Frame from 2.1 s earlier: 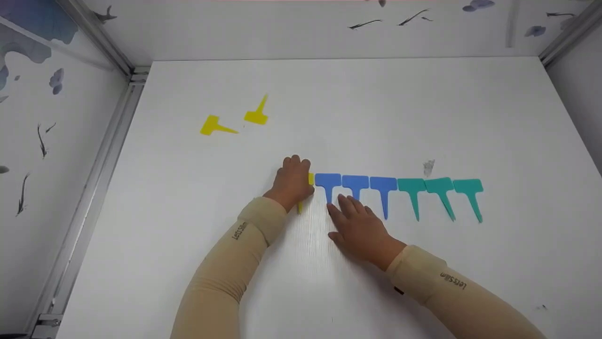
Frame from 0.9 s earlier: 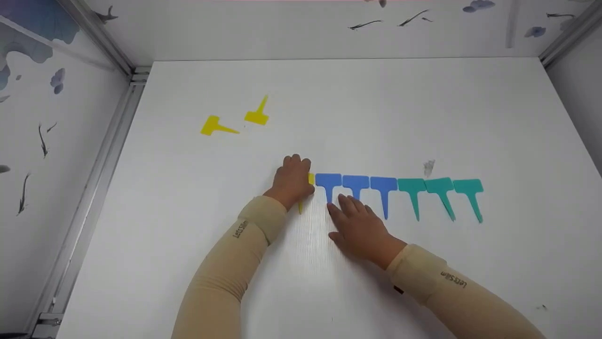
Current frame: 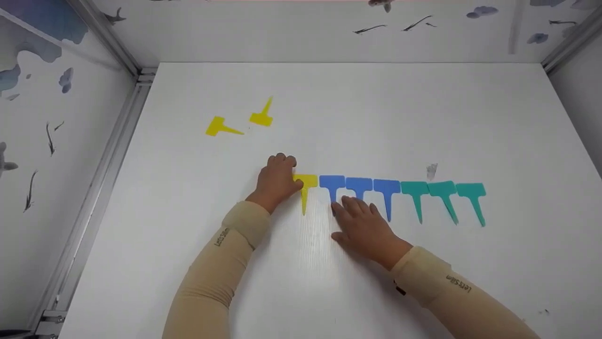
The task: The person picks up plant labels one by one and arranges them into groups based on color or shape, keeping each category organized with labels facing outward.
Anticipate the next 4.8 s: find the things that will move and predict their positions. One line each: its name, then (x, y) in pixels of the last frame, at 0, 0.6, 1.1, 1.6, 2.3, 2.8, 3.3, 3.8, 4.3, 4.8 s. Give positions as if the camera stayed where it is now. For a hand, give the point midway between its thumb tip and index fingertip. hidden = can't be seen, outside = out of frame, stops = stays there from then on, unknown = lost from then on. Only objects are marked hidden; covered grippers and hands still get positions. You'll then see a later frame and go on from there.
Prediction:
left hand: (302, 175) (286, 167) (275, 162) (268, 156) (264, 141) (269, 134) (271, 126) stops
right hand: (336, 221) (326, 223) (314, 223) (309, 220) stops

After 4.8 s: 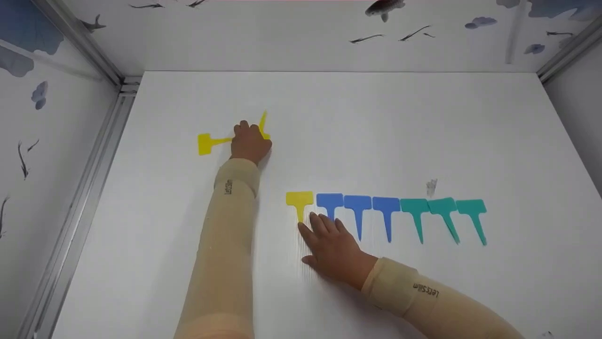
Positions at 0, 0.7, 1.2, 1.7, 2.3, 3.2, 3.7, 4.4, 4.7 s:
yellow T-shaped plant label: (260, 131) (258, 137) (257, 139) (257, 140) (258, 142) (254, 164) (252, 180) (249, 193) (252, 198)
left hand: (266, 140) (268, 143) (268, 144) (267, 145) (267, 149) (265, 171) (260, 186) (257, 197) (257, 203)

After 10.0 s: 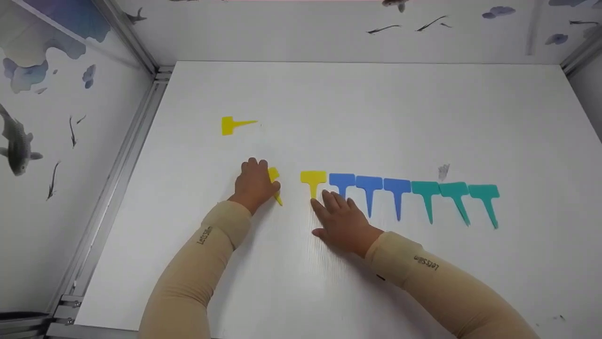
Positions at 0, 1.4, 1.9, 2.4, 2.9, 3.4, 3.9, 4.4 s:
yellow T-shaped plant label: (271, 182) (269, 184) (275, 183) (280, 181) (282, 178) (286, 179) stops
left hand: (276, 177) (281, 178) (287, 177) (293, 176) (296, 174) stops

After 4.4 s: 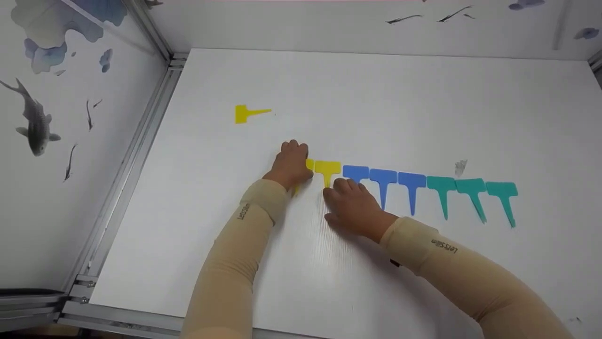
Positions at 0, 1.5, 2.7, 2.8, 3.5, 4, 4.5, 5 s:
left hand: (312, 167) (311, 170) (314, 169) (314, 169) (311, 165) (292, 157) (273, 153) (259, 139)
right hand: (330, 205) (336, 192) (332, 192) (332, 192) (324, 193) (309, 192) stops

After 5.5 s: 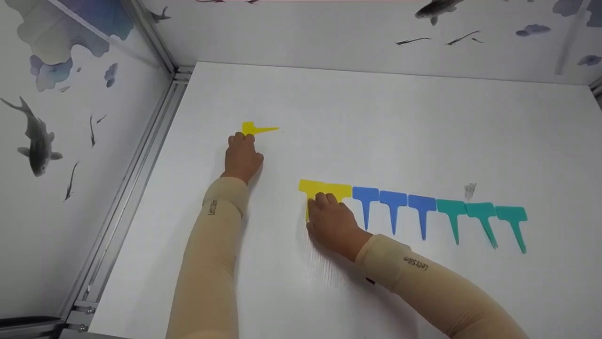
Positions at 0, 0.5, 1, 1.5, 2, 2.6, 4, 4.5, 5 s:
yellow T-shaped plant label: (254, 130) (254, 130) (255, 130) (254, 133) (248, 142) (248, 142) (244, 150) (241, 152) (238, 155)
left hand: (262, 148) (267, 143) (268, 138) (268, 139) (266, 150) (256, 143) (253, 147) stops

